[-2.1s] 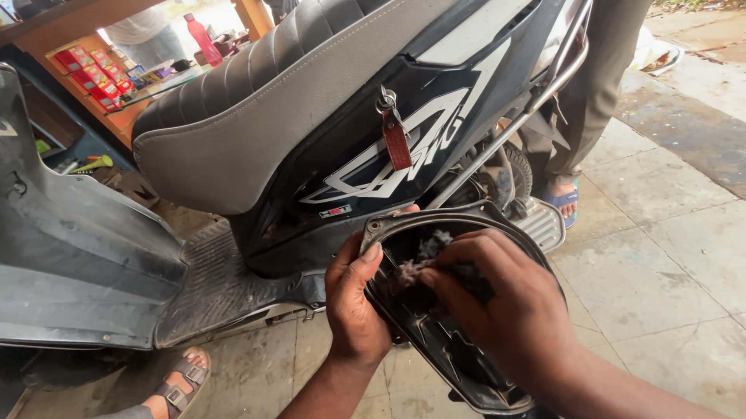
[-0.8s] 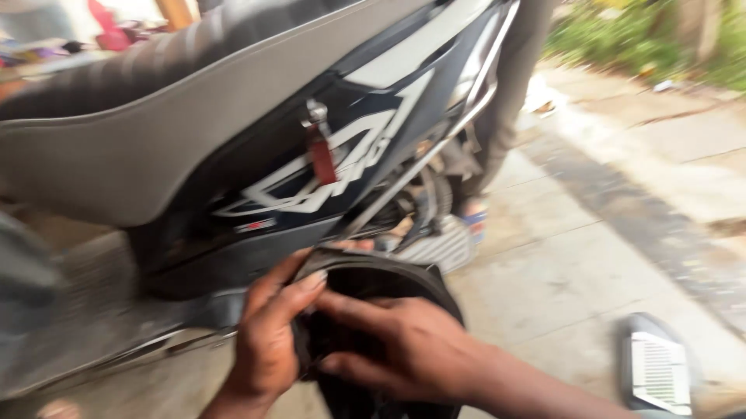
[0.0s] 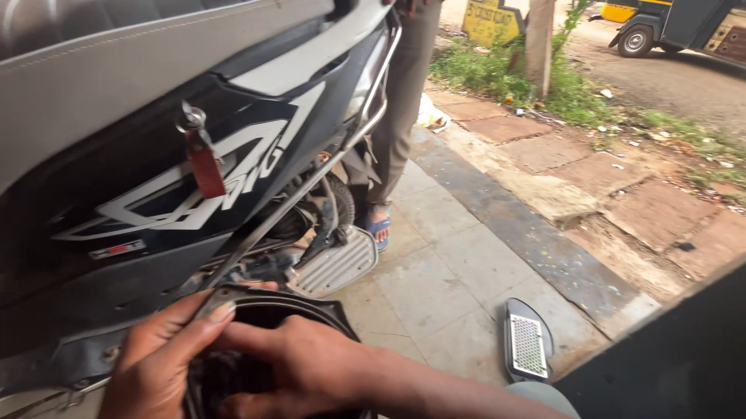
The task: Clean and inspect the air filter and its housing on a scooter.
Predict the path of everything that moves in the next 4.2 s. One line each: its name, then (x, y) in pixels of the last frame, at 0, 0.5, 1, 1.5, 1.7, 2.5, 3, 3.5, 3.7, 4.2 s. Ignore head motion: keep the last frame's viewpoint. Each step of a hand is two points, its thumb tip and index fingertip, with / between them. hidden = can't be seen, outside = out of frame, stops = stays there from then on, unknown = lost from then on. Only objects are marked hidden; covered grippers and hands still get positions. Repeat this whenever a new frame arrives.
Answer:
black plastic air filter housing cover: (280, 372) (287, 391) (275, 411) (266, 396) (264, 389) (275, 394) (292, 389) outside (317, 386) (315, 347)
dark cleaning rag: hidden hidden hidden (328, 385) (323, 384) outside (283, 402) (390, 306) (411, 293) (410, 310)
left hand: (220, 310)/(253, 292) (225, 288)/(262, 272) (216, 281)/(248, 280) (196, 276)/(234, 274) (186, 275)/(227, 268) (215, 299)/(247, 288) (226, 296)/(250, 289) (283, 363)/(277, 364) (258, 368)/(258, 366) (281, 365)/(288, 361)
right hand: (235, 412)/(208, 348) (238, 401)/(216, 321) (234, 368)/(215, 327) (273, 342)/(270, 315) (271, 336)/(268, 306) (233, 418)/outside (249, 361)/(240, 350) (357, 293)/(360, 287) (377, 277)/(387, 276) (393, 288)/(402, 287)

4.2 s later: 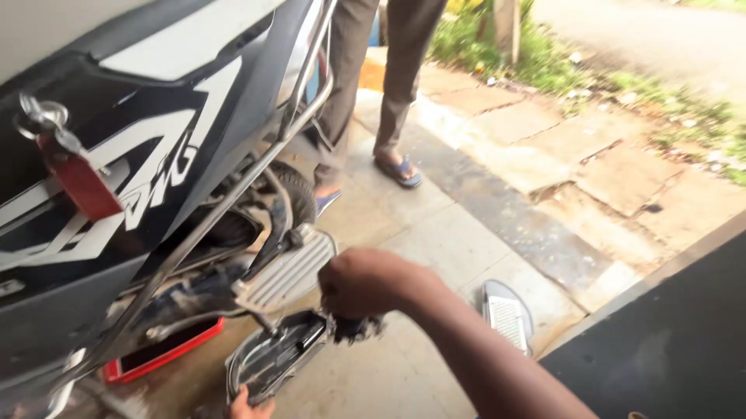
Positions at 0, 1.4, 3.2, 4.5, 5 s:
dark cleaning rag: (356, 327) outside hidden outside outside
pleated air filter with grey frame: (507, 318) (507, 318) (449, 310) outside outside
left hand: (241, 380)/(250, 373) (106, 406)/outside outside outside outside
right hand: (333, 304)/(345, 300) (499, 290)/(509, 297) (438, 337)/(460, 321) (156, 278)/(207, 179) (29, 353)/(121, 199)

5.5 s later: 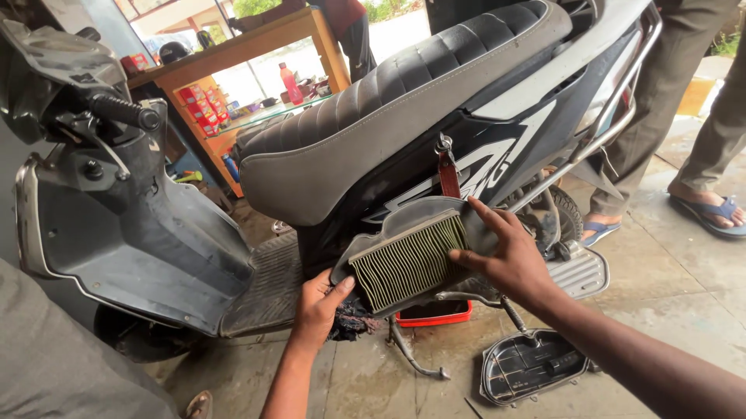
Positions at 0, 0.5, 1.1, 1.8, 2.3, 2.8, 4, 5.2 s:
dark cleaning rag: (352, 321) (356, 321) (378, 330) (396, 331) (414, 342) (404, 339) (398, 334) (418, 343)
pleated air filter with grey frame: (408, 261) (414, 259) (429, 265) (440, 269) (454, 280) (451, 267) (454, 265) (458, 272)
left hand: (349, 279)/(359, 277) (350, 278)/(361, 268) (373, 283)/(381, 273) (392, 285)/(397, 275) (417, 293)/(420, 284) (399, 287)/(407, 281) (393, 286)/(401, 282) (413, 296)/(416, 286)
right hand: (449, 254)/(470, 197) (490, 220)/(483, 201) (441, 275)/(478, 187) (418, 293)/(456, 207) (430, 302)/(460, 211) (466, 278)/(491, 190) (433, 322)/(412, 304) (463, 291)/(493, 196)

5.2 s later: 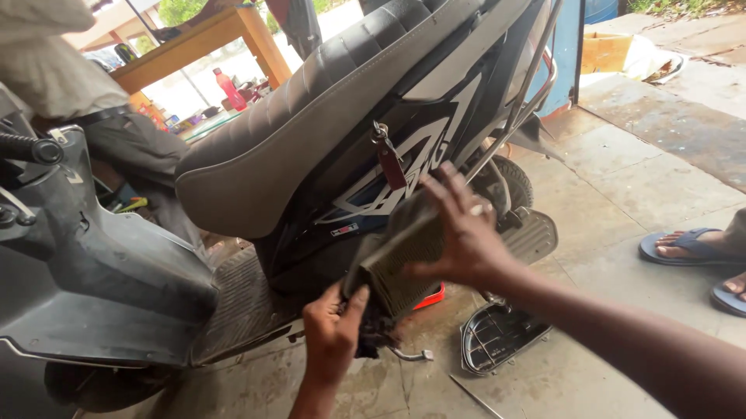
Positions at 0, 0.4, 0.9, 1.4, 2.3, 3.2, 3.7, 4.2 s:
dark cleaning rag: (375, 334) (365, 328) (375, 334) (373, 336) (353, 327) (324, 332) (334, 334) (337, 302)
pleated air filter with grey frame: (406, 256) (404, 255) (405, 260) (412, 264) (387, 249) (532, 297) outside outside
left hand: (363, 289)/(367, 277) (351, 281)/(358, 279) (366, 290)/(367, 278) (361, 287)/(367, 289) (333, 278)/(343, 281) (338, 287)/(343, 283) (332, 274)/(339, 273) (332, 270)/(334, 254)
right hand: (412, 275)/(428, 175) (456, 217)/(492, 152) (401, 274)/(416, 182) (451, 232)/(477, 164) (486, 200)/(497, 178) (555, 228)/(557, 234) outside (724, 313)/(713, 318)

